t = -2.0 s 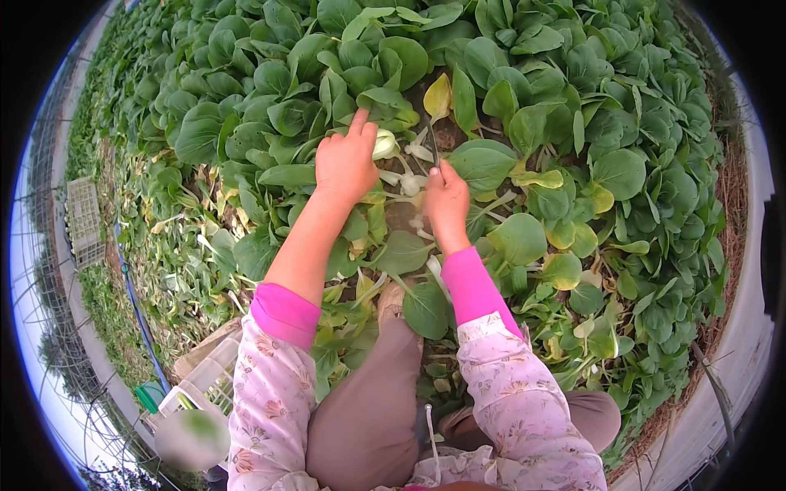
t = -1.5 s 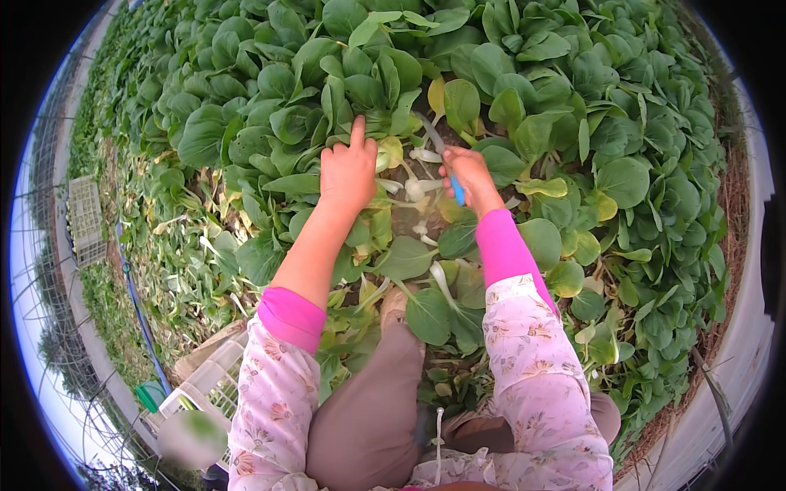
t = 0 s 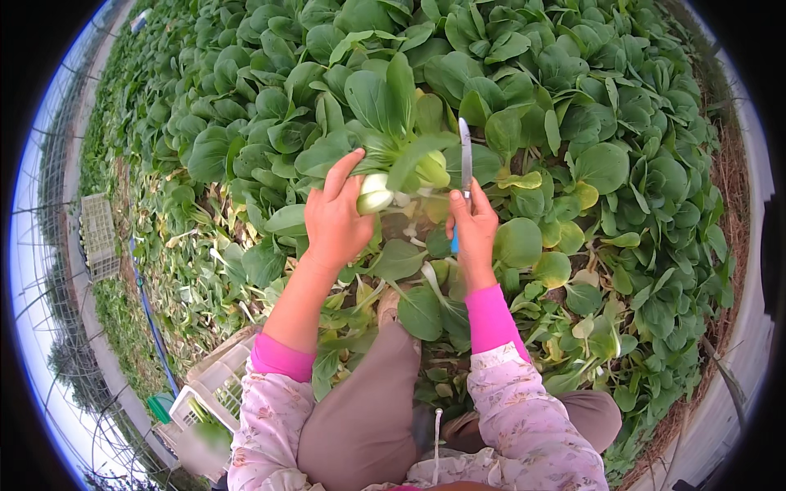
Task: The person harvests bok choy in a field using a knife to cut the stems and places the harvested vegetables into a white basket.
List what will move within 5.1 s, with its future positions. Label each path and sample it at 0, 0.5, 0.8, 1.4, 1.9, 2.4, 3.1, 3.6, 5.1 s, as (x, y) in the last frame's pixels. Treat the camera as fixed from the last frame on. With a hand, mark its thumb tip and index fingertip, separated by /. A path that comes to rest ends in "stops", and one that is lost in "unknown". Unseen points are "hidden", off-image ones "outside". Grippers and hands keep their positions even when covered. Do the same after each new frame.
knife with blue handle: (465, 184) (527, 202) (498, 217) (476, 207) (460, 202) (474, 216) (413, 160) (407, 154) (557, 171)
large bunch of bok choy: (365, 191) (389, 282) (405, 264) (387, 263) (393, 273) (423, 275) (355, 157) (351, 161) (402, 280)
left hand: (371, 202)/(367, 180) (381, 289)/(389, 259) (405, 302)/(403, 250) (397, 277)/(390, 235) (390, 275)/(400, 237) (435, 294)/(432, 234) (350, 161)/(352, 143) (345, 171)/(340, 150) (396, 295)/(421, 216)
right hand: (458, 193)/(456, 184) (495, 225)/(510, 184) (475, 266)/(490, 194) (474, 250)/(467, 199) (437, 244)/(440, 192) (439, 241)/(458, 200) (420, 172)/(418, 164) (398, 143)/(397, 139) (515, 189)/(539, 159)

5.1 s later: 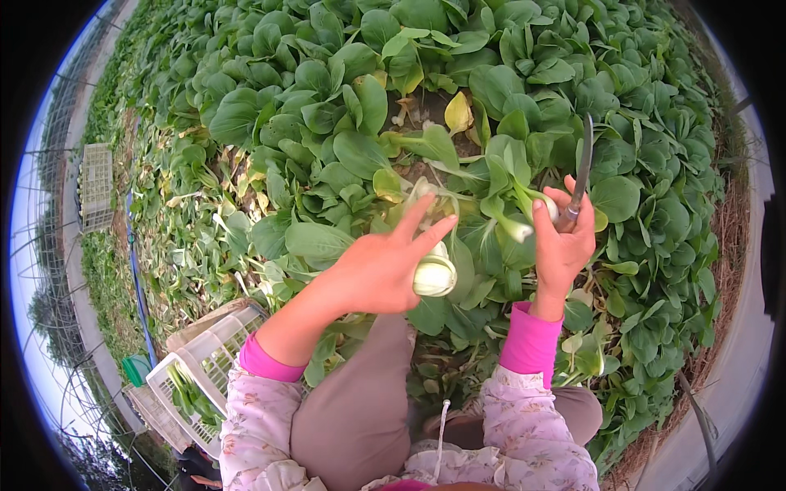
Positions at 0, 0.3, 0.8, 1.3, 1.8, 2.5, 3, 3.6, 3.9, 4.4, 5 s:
knife with blue handle: (577, 194) (539, 229) (452, 189) (399, 157) (388, 155) (387, 171) (543, 221) (554, 234) (542, 252) (503, 210) (531, 209)
large bunch of bok choy: (424, 273) (450, 277) (401, 151) (348, 169) (348, 158) (343, 178) (411, 281) (447, 274) (453, 270) (413, 231) (502, 179)
left hand: (415, 287)/(451, 215) (454, 315)/(473, 223) (400, 178)/(402, 127) (342, 186)/(335, 152) (340, 176)/(331, 153) (337, 178)/(333, 161) (410, 311)/(441, 250) (424, 316)/(448, 212) (447, 311)/(447, 209) (417, 266)/(409, 179) (486, 174)/(517, 152)
right hand: (538, 203)/(563, 180) (496, 270)/(507, 231) (459, 195)/(463, 189) (399, 161)/(400, 153) (383, 155)/(381, 154) (387, 176)/(387, 172) (523, 238)/(518, 179) (515, 257)/(521, 209) (503, 263)/(505, 223) (508, 217)/(509, 210) (531, 217)/(531, 210)

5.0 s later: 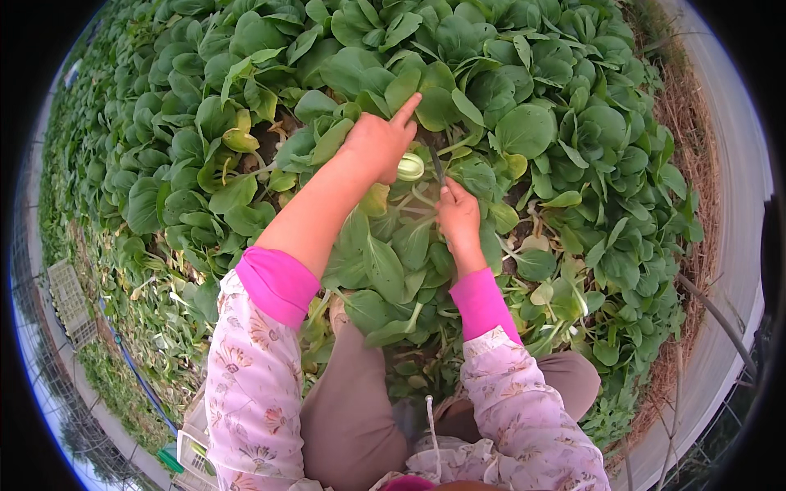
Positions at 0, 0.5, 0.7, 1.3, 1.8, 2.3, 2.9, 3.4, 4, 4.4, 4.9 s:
knife with blue handle: (441, 178) (434, 161) (430, 161) (452, 185) (441, 314) outside outside (185, 487) (207, 484) (199, 473) outside
large bunch of bok choy: (391, 163) (370, 160) (357, 165) (334, 229) (254, 471) outside (230, 489) outside outside (234, 490) outside
left hand: (371, 166)/(398, 129) (357, 163)/(373, 120) (345, 170)/(355, 126) (335, 247)/(338, 174) (265, 454)/(245, 344) outside/(168, 445) outside outside outside outside/(227, 475) outside/(227, 490)
right hand: (443, 187)/(443, 178) (436, 156)/(432, 151) (428, 151)/(421, 151) (436, 198)/(443, 178) (346, 360)/(432, 257) outside/(159, 471) outside/(167, 477) outside/(188, 467) outside/(229, 483) (218, 476)/(211, 462) outside

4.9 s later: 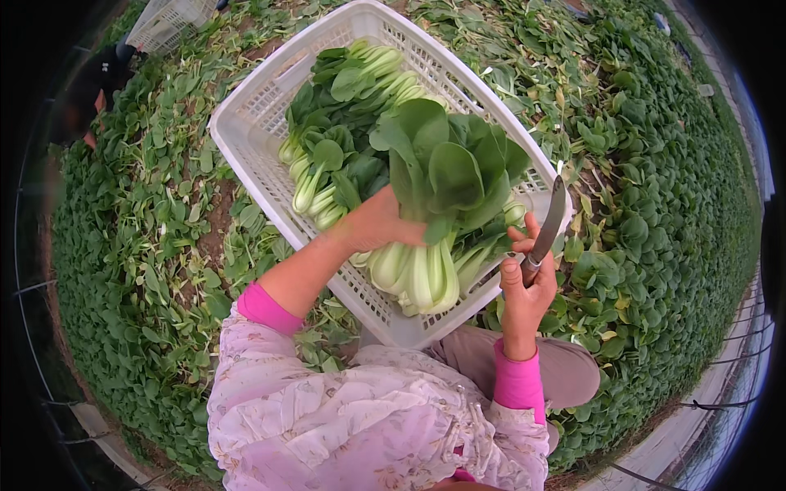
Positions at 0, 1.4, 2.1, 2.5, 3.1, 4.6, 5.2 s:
knife with blue handle: (537, 254) (519, 242) (537, 244) (534, 244) (532, 246) (433, 213) (451, 224)
large bunch of bok choy: (436, 211) (291, 138) (287, 132) stops
single bok choy head: (384, 100) (384, 100) (362, 79) (342, 63) (344, 58) (362, 56) (362, 56)
single bok choy head: (402, 195) (402, 195) (402, 195) (402, 195) (402, 195) (379, 182) (374, 181)
left hand: (435, 239)/(448, 182) (335, 130)/(304, 111) (392, 80)/(387, 76) (379, 57)/(374, 52) (394, 57)/(377, 54) (388, 215)/(368, 189) (385, 218)/(375, 187)
right hand: (508, 256)/(516, 242) (502, 247)/(508, 242) (525, 243)/(517, 246) (518, 244)/(511, 249) (514, 244)/(511, 249) (422, 216)/(413, 223) (444, 222)/(430, 223)

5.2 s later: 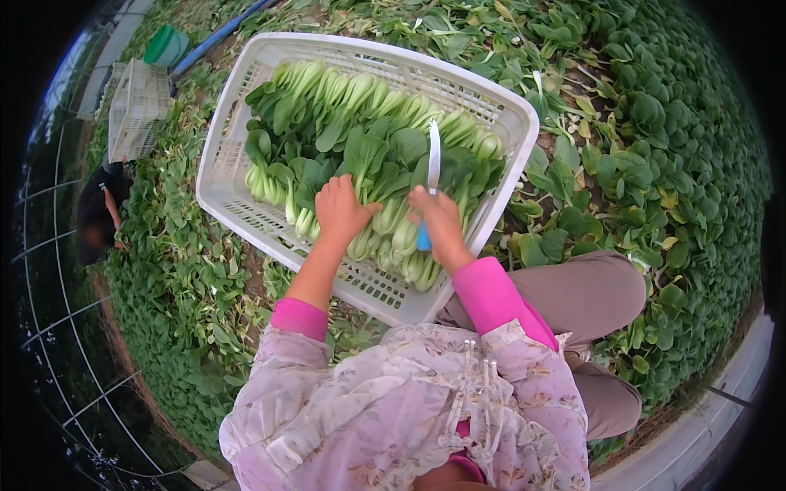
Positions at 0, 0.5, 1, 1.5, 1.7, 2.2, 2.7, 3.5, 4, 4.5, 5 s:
knife with blue handle: (431, 187) (430, 188) (427, 188) (426, 188) (426, 188) (418, 184) (526, 175) (595, 243) (595, 249) (594, 222) (586, 210)
small bunch of bok choy: hidden hidden hidden hidden hidden hidden hidden (639, 188) (597, 160) (583, 159) (578, 161)
single bok choy head: (360, 174) (334, 166) (333, 160) (342, 160) (342, 160) (342, 160) (342, 160) hidden hidden hidden hidden
loose green leaf: hidden hidden hidden (362, 175) (362, 174) (362, 205) (407, 155) hidden hidden hidden hidden
left hand: (374, 205)/(351, 182) (348, 195)/(328, 176) (355, 192)/(326, 164) (380, 212)/(369, 212) (383, 212)/(372, 210) (373, 228)/(374, 225) (396, 192)/(386, 191) (613, 222)/(614, 219) (603, 181)/(608, 179) (594, 170)/(598, 167) (586, 168)/(587, 164)
right hand: (419, 188)/(413, 193) (407, 197)/(412, 197) (405, 208)/(410, 200) (404, 206)/(410, 201) (405, 206)/(411, 200) (402, 204)/(406, 201) (494, 188)/(502, 190) (594, 249)/(595, 248) (595, 252)/(598, 246) (593, 226)/(594, 224) (587, 210)/(585, 206)

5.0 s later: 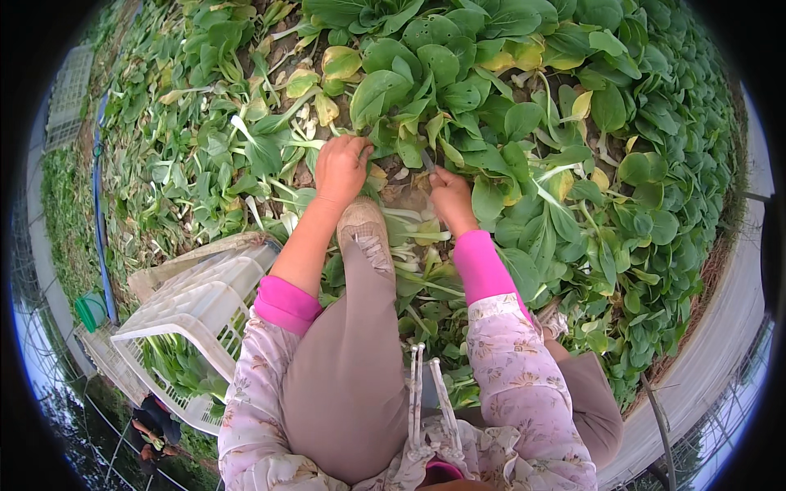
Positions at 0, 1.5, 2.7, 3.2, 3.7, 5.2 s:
knife with blue handle: (432, 172) (480, 249) (470, 230) (455, 204) (570, 261) (496, 210)
small bunch of bok choy: (350, 157) (442, 172) (397, 192) (402, 189) (463, 284) (426, 186)
left hand: (367, 151)/(364, 145) (439, 177)/(454, 158) (399, 198)/(406, 181) (404, 199)/(405, 177) (460, 303)/(491, 270) (423, 191)/(435, 169)
right hand: (430, 174)/(430, 166) (478, 259)/(487, 243) (472, 240)/(473, 227) (456, 201)/(453, 194) (544, 255)/(556, 243) (497, 202)/(492, 195)

